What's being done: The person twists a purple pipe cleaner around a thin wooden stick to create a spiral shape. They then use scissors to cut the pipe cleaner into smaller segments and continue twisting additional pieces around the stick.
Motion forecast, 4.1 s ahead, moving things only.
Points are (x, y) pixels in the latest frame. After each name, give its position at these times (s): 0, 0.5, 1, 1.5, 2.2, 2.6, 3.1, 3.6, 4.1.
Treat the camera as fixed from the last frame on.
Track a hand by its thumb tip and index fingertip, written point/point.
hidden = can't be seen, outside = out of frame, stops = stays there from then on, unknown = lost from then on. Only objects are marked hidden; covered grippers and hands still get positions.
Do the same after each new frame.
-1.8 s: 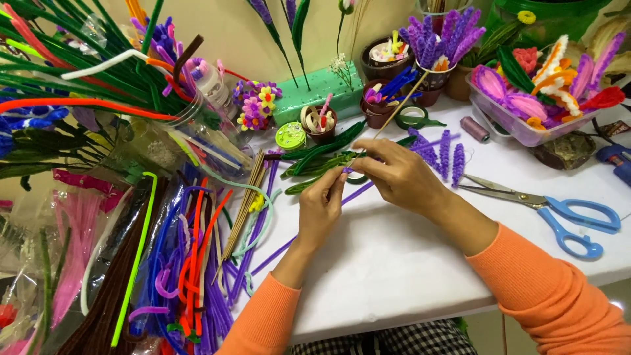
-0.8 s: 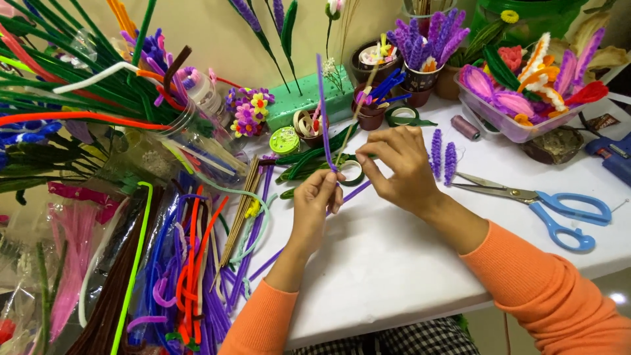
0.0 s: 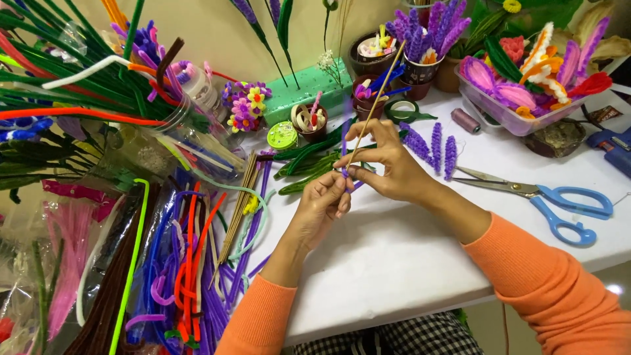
thin wooden stick: (374, 108) (362, 106) (386, 129) (390, 139) (388, 138) (389, 141) (356, 106) (370, 111) (383, 116)
purple pipe cleaner: (344, 148) (347, 162) (409, 145) (399, 156) (403, 158) (399, 164) (313, 146) (330, 144) (346, 133)
left hand: (344, 176)/(350, 185) (333, 168)/(342, 175) (343, 178)/(350, 181) (343, 181)/(349, 185) (346, 181)/(351, 179) (346, 182)/(351, 178) (335, 169)/(341, 170) (343, 171)/(348, 180) (344, 172)/(350, 181)
right hand: (346, 170)/(337, 163) (349, 164)/(340, 157) (348, 164)/(351, 167) (344, 174)/(349, 180) (347, 175)/(350, 177) (347, 176)/(346, 180) (366, 142)/(369, 141) (343, 170)/(346, 169) (346, 175)/(341, 171)

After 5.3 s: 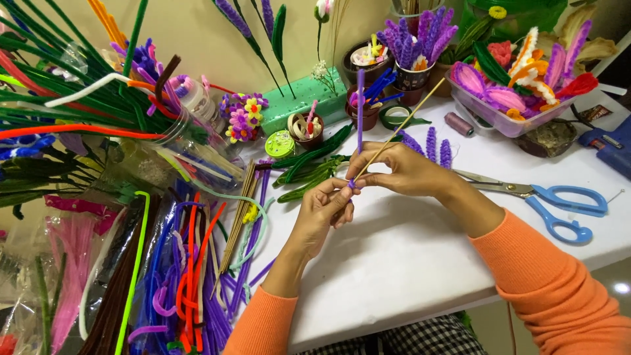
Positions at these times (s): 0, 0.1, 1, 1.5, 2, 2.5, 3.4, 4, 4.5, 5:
thin wooden stick: (397, 132) (396, 131) (365, 131) (400, 151) (365, 119) (389, 126) (401, 144) (358, 119) (358, 114) (364, 120)
purple pipe cleaner: (360, 128) (360, 128) (358, 138) (358, 137) (313, 136) (344, 175) (349, 181) (327, 141) (320, 133) (341, 172)
left hand: (350, 187)/(356, 189) (350, 187)/(356, 187) (335, 181)/(341, 178) (347, 192)/(352, 187) (329, 178)/(338, 176) (341, 183)/(346, 182) (340, 190)/(346, 183) (330, 179)/(337, 177) (334, 180)/(341, 182) (332, 179)/(336, 179)
right hand: (355, 185)/(350, 180) (353, 184)/(350, 180) (345, 174)/(344, 175) (351, 173)/(349, 180) (362, 156)/(363, 156) (346, 176)/(338, 167) (347, 174)/(350, 174) (353, 159)/(357, 159) (342, 178)/(332, 158) (345, 175)/(345, 172)

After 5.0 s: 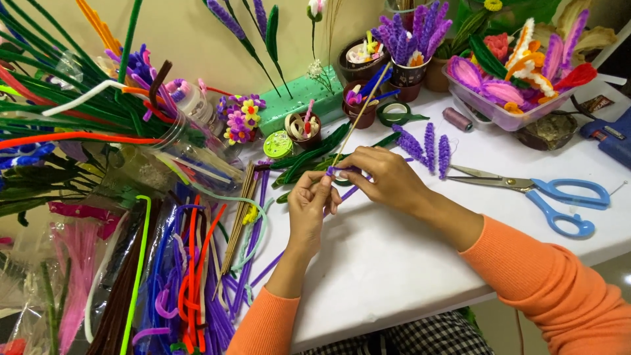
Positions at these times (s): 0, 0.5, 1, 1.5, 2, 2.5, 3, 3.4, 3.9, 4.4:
thin wooden stick: (359, 116) (389, 135) (412, 141) (351, 114) (374, 122) (375, 122) (379, 123) (374, 129) (376, 133) (394, 145)
purple pipe cleaner: (337, 170) (342, 176) (350, 181) (311, 138) (337, 175) (340, 175) (338, 178) (339, 183) (336, 176) (344, 183)
left hand: (328, 177)/(333, 177) (337, 183)/(343, 175) (343, 188)/(350, 183) (328, 178)/(337, 174) (335, 180)/(342, 181) (334, 180)/(343, 191) (335, 184)/(341, 194) (336, 185)/(342, 195) (330, 182)/(336, 191) (335, 191)/(337, 193)
right hand: (341, 173)/(341, 170) (347, 165)/(353, 170) (347, 172)/(348, 164) (344, 162)/(339, 148) (339, 175)/(337, 171) (344, 166)/(344, 162) (342, 173)/(345, 172) (334, 180)/(337, 179) (349, 178)/(344, 175) (362, 168)/(352, 170)

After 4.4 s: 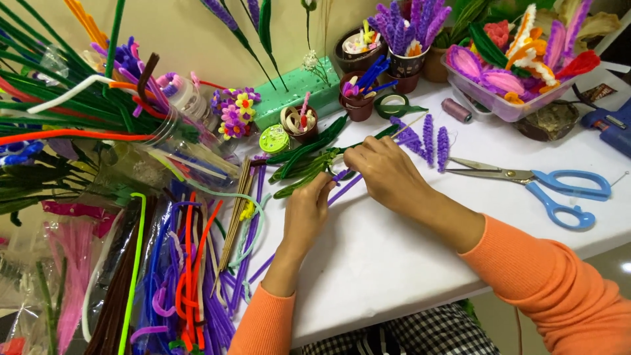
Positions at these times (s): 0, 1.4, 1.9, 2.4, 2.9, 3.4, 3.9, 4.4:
thin wooden stick: (392, 136) (371, 114) (375, 114) (366, 120) (404, 138) (349, 163) (358, 103) (375, 116)
purple pipe cleaner: (341, 176) (331, 144) (334, 165) (334, 165) (342, 175) (350, 149) (323, 139) (342, 153)
right hand: (360, 160)/(349, 163) (342, 173)/(330, 154) (347, 160)/(343, 158) (350, 154)/(349, 158) (349, 157)/(353, 162) (346, 153)/(341, 139) (345, 162)/(339, 139) (339, 169)/(337, 161)

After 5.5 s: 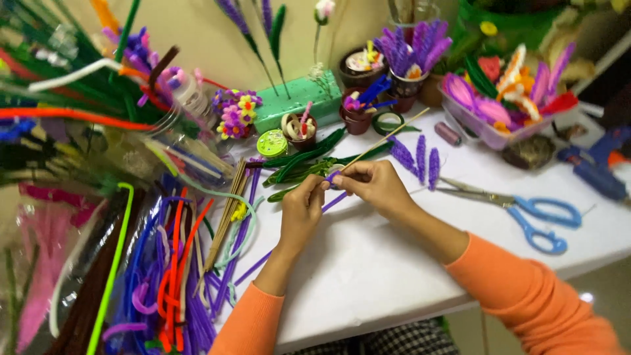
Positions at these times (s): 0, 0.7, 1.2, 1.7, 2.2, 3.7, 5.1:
thin wooden stick: (379, 143) (372, 187) (366, 183) (343, 115) (358, 134) (369, 175) (348, 139)
purple pipe cleaner: (332, 177) (337, 191) (334, 189) (316, 140) (322, 171) (342, 174) (322, 170)
left hand: (324, 184)/(327, 188) (318, 193)/(326, 192) (317, 191)/(328, 190) (313, 173)/(318, 183) (317, 177)/(322, 185) (324, 192)/(333, 186) (314, 177)/(318, 185)
right hand: (331, 181)/(332, 178) (343, 184)/(343, 185) (341, 186)/(335, 188) (328, 167)/(327, 151) (320, 175)/(318, 162) (335, 173)/(338, 140) (333, 166)/(333, 164)

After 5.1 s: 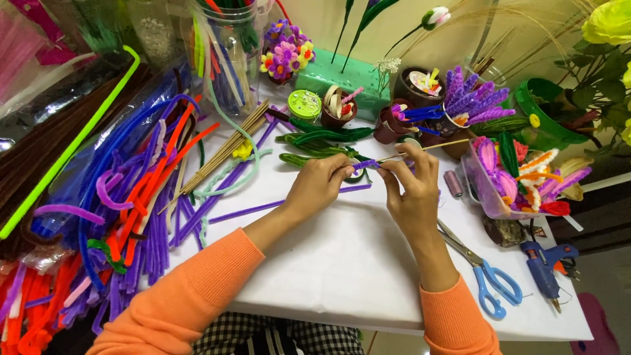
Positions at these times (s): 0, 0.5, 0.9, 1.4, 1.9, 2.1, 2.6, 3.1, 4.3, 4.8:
thin wooden stick: (409, 153) (399, 179) (395, 188) (402, 183) (390, 180) (390, 179) (406, 179) (408, 183) (404, 178) (413, 181)
purple pipe cleaner: (366, 165) (367, 175) (363, 179) (365, 174) (367, 175) (372, 175) (375, 169) stops
left hand: (353, 167)/(350, 175) (344, 175)/(355, 173) (338, 170)/(352, 171) (346, 173)/(354, 171) stops
right hand: (381, 168)/(383, 166) (379, 171)/(380, 174) (375, 173)/(379, 171) (375, 170)/(379, 170) (379, 177)/(375, 175) (376, 178)/(375, 173) (380, 171)/(378, 173) (382, 167)/(395, 156) (381, 172)/(382, 171) (393, 163)/(397, 162)

